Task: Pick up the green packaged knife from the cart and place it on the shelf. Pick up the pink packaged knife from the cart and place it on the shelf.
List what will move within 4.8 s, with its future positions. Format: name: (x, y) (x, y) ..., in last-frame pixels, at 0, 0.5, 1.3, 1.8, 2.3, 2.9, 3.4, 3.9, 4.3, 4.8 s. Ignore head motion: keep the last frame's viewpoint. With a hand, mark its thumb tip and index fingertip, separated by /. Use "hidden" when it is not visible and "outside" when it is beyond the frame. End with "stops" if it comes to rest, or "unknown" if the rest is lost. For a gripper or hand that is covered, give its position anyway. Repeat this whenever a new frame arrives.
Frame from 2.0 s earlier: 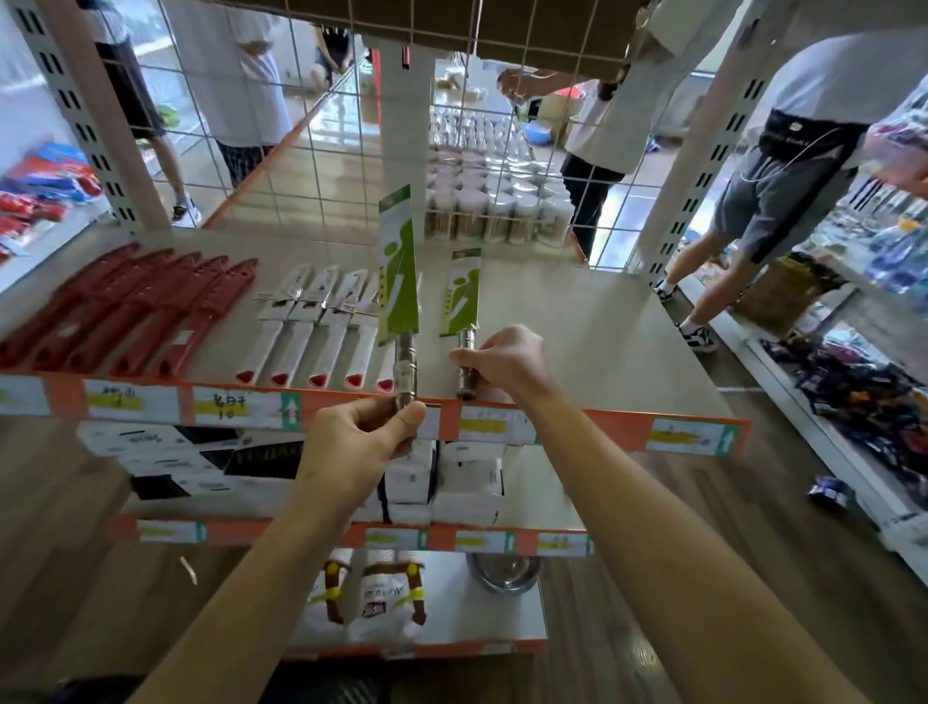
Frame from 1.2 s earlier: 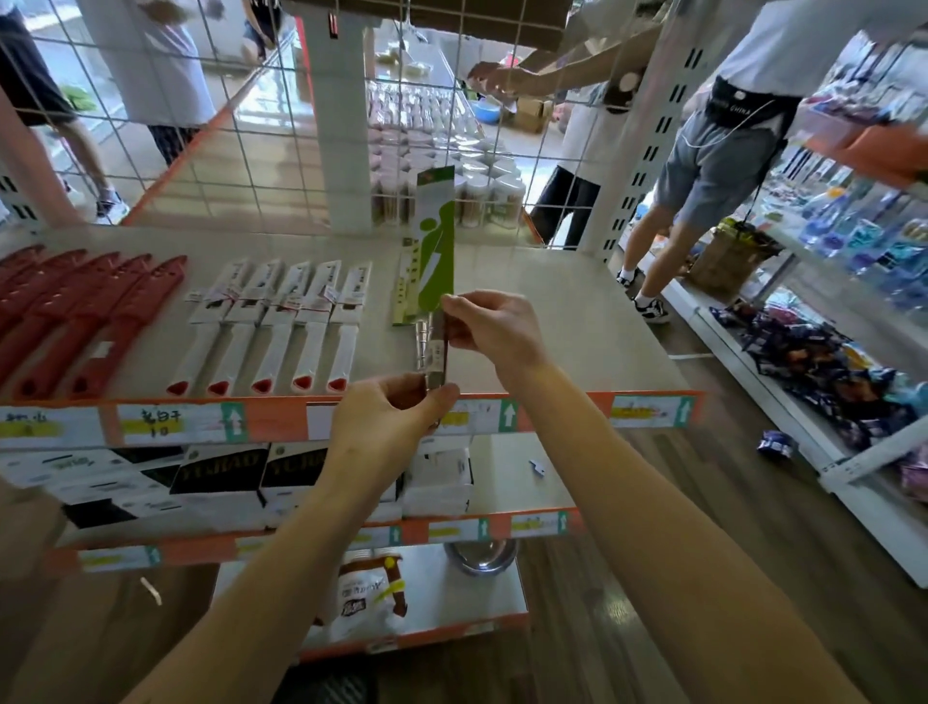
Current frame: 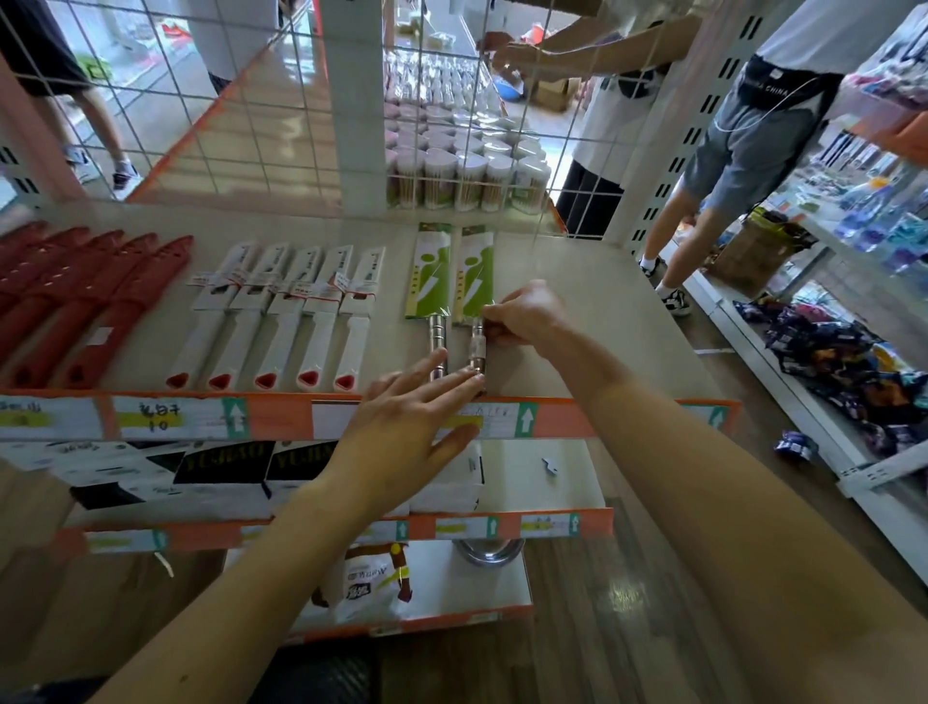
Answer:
left hand: (474, 422)/(475, 380) (475, 424)/(478, 380) (476, 426)/(482, 377) (445, 422)/(447, 352) (227, 545)/(240, 448) outside outside outside outside outside
right hand: (473, 310)/(480, 321) (466, 303)/(479, 316) (476, 314)/(484, 321) (474, 287)/(495, 270) (318, 444)/(339, 405) outside outside outside outside outside

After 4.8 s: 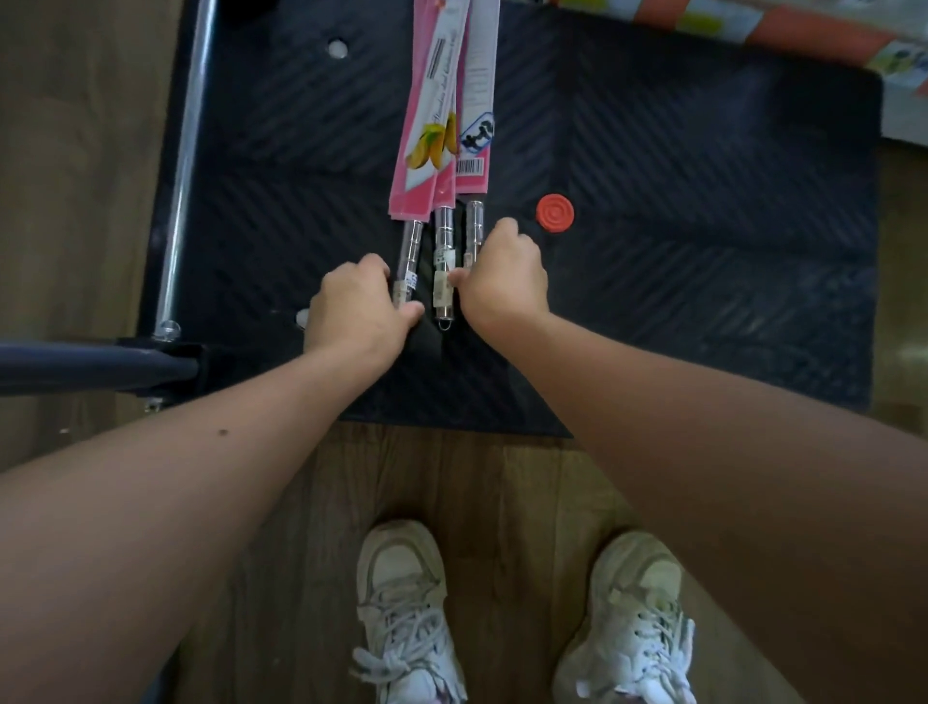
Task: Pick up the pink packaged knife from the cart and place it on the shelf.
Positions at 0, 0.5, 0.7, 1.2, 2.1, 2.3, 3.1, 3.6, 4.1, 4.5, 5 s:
pink packaged knife: (476, 157) (513, 133) (567, 20) hidden hidden hidden hidden hidden hidden hidden hidden
pink packaged knife: (420, 171) (409, 144) (418, 5) hidden hidden hidden hidden hidden hidden hidden hidden
left hand: (425, 298)/(391, 275) (430, 265)/(419, 279) (475, 189)/(463, 217) unknown
right hand: (457, 267)/(486, 241) (487, 259)/(496, 272) (547, 211)/(547, 222) unknown

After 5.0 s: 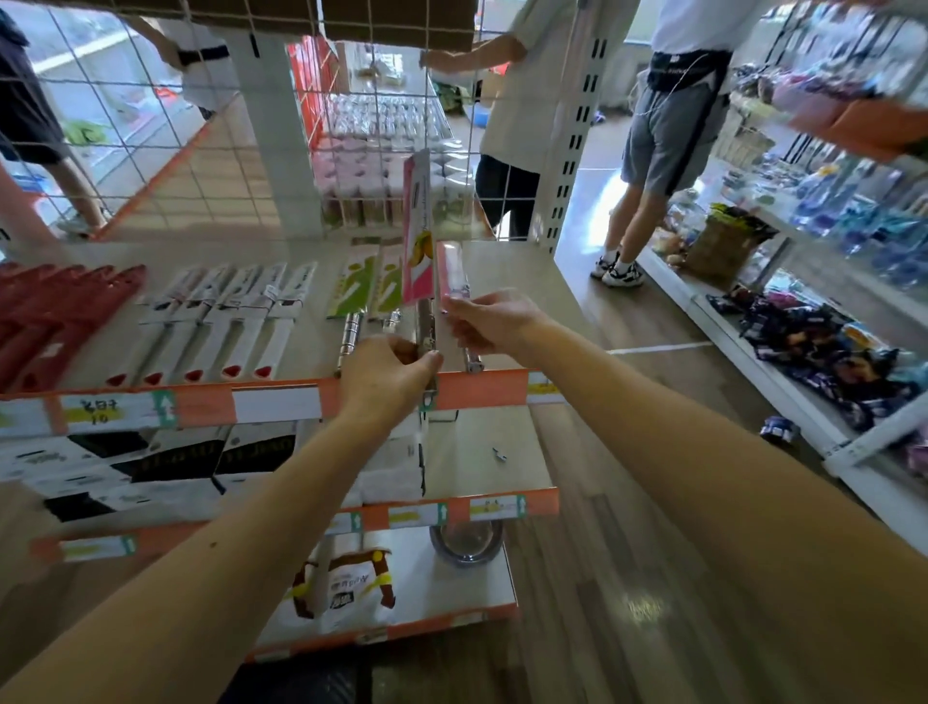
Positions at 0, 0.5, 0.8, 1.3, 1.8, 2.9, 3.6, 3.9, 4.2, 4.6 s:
pink packaged knife: (419, 276) (483, 274) (489, 296) stops
left hand: (440, 344)/(435, 358) (476, 321)/(460, 326) (435, 322)/(421, 318) (411, 323)/(403, 318) (410, 330)/(404, 322) (21, 601)/(47, 566) outside outside outside outside
right hand: (439, 300)/(447, 324) (481, 298)/(491, 316) (496, 314)/(505, 327) (487, 315)/(503, 329) (492, 307)/(502, 330) (178, 569)/(202, 527) outside outside outside outside

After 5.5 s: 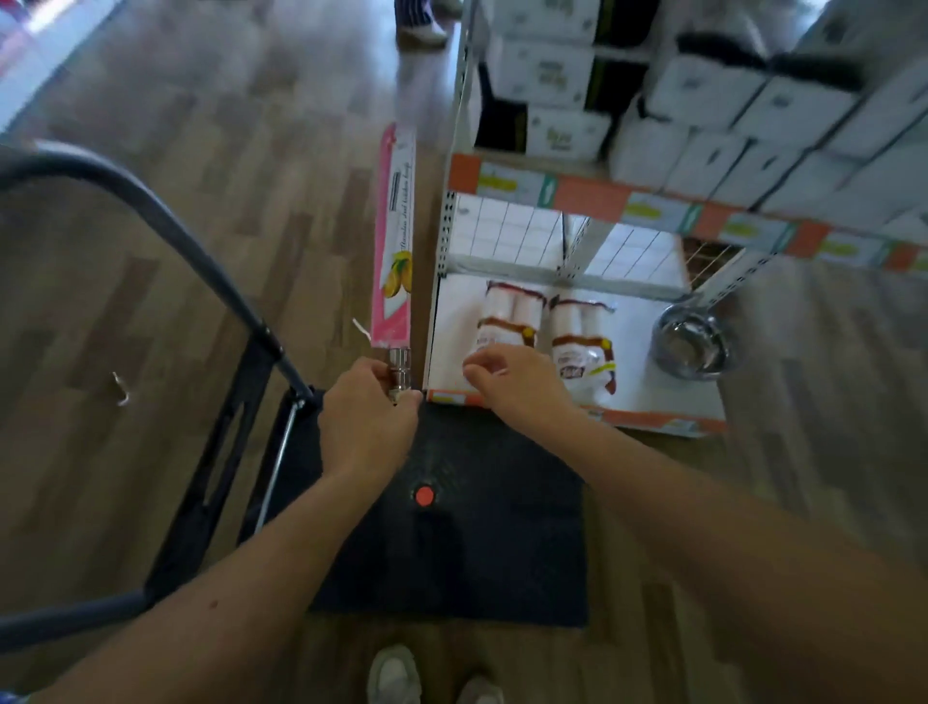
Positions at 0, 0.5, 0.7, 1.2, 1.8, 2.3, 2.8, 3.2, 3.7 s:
pink packaged knife: (394, 286) outside outside outside outside outside outside outside outside
left hand: (417, 381)/(395, 366) (679, 143)/(599, 102) outside outside outside outside outside outside outside
right hand: (464, 361)/(457, 360) (792, 118)/(729, 140) outside outside outside outside outside outside outside

